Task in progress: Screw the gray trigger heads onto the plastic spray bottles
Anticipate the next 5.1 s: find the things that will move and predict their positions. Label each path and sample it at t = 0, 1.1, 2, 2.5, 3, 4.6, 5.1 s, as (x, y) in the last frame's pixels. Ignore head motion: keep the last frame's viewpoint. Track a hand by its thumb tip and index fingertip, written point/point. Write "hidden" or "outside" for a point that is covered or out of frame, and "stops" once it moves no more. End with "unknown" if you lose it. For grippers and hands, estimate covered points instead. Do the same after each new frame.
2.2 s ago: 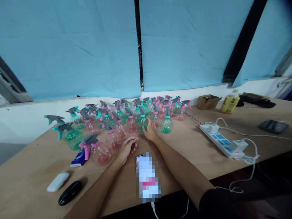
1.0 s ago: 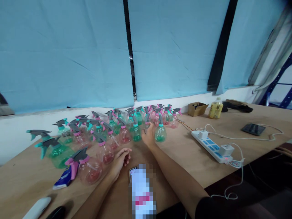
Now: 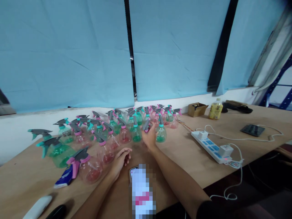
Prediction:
pink spray bottle with gray trigger: hidden (140, 148) (139, 149) (138, 148) (147, 131) stops
green spray bottle with gray trigger: (161, 131) (161, 131) (161, 131) (161, 131) (161, 131) hidden (160, 138)

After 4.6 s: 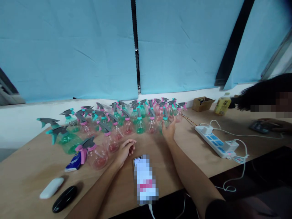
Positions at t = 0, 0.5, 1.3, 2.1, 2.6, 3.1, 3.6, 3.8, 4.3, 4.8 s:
green spray bottle with gray trigger: hidden (163, 131) (146, 141) (145, 141) (144, 141) (144, 140) (148, 139) (157, 135) (164, 127) (163, 127)

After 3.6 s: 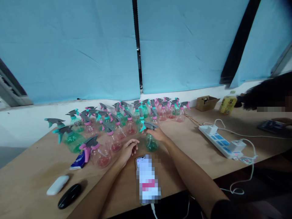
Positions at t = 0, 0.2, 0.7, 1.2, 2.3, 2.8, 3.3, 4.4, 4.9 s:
green spray bottle with gray trigger: (151, 138) (159, 134) (167, 126) stops
pink spray bottle with gray trigger: (99, 154) (99, 154) (99, 154) (99, 154) hidden (129, 147) (148, 140) (146, 138) (146, 138)
right hand: (147, 132)/(144, 132) (156, 127)/(154, 128) (164, 123)/(168, 119) (159, 128)/(161, 125) (146, 142)/(143, 141) (146, 140)/(143, 136) (143, 138)/(141, 130) (141, 134)/(140, 134) (142, 134)/(139, 135)

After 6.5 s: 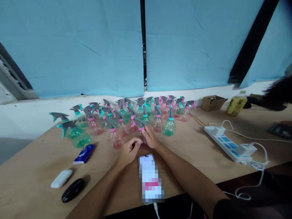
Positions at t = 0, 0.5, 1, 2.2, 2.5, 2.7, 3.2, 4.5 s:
pink spray bottle with gray trigger: (143, 134) (127, 144) (107, 152) (102, 153) stops
pink spray bottle with gray trigger: (115, 137) (115, 137) (115, 137) (138, 130) (143, 130) (145, 132) (145, 133) (143, 136)
left hand: (139, 142)/(141, 144) (149, 156)/(152, 157) (143, 153)/(142, 157) (135, 145)/(134, 150) (135, 143)/(135, 148) (134, 142)/(133, 146) (126, 137)/(126, 139) (129, 137)/(131, 140)
right hand: (143, 131)/(141, 131) (130, 143)/(127, 137) (115, 148)/(111, 145) (135, 121)/(134, 119) (137, 122)/(137, 119) (137, 124)/(135, 122) (137, 124)/(143, 126) (139, 129)/(138, 130)

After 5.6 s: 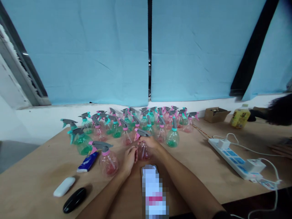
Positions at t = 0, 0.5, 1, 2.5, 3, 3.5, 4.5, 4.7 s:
pink spray bottle with gray trigger: (144, 147) (140, 146) (131, 144) (117, 146) stops
pink spray bottle with gray trigger: (126, 135) (126, 135) (126, 135) (144, 138) (148, 139) (147, 143) stops
left hand: (138, 147)/(137, 153) (142, 151)/(141, 159) (145, 154)/(144, 163) (134, 146)/(136, 147) stops
right hand: (140, 140)/(138, 141) (135, 136)/(134, 139) (130, 139)/(131, 141) (142, 128)/(139, 128) (144, 130)/(146, 123) (144, 134)/(145, 135) (144, 138)/(143, 142) (145, 138)/(143, 141)

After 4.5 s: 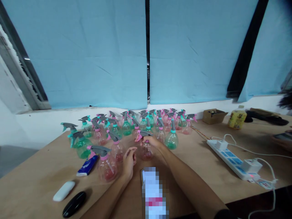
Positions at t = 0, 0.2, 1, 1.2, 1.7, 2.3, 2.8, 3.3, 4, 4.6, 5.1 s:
pink spray bottle with gray trigger: (146, 147) (147, 147) (147, 148) (146, 147) (146, 147) (146, 146) (138, 141) (130, 140) (126, 138) stops
pink spray bottle with gray trigger: (137, 131) (137, 131) (137, 131) (137, 131) (137, 131) (137, 131) (137, 131) (137, 131) (137, 131) (144, 141) (147, 147)
left hand: (135, 150)/(136, 149) (136, 150)/(137, 149) (136, 150)/(137, 150) (136, 150)/(137, 150) (136, 150)/(137, 150) (137, 149)/(138, 150) (135, 151)/(136, 151) (136, 151)/(137, 151) (136, 150)/(131, 144) (136, 149)/(135, 147) (137, 149)/(136, 148)
right hand: (144, 140)/(142, 144) (144, 141)/(142, 143) (144, 141)/(142, 142) (144, 141)/(142, 142) (144, 141)/(143, 143) (142, 139)/(139, 137) (136, 138)/(135, 131) (134, 140)/(132, 132) (136, 130)/(133, 125) (143, 133)/(144, 127) (143, 140)/(141, 139)

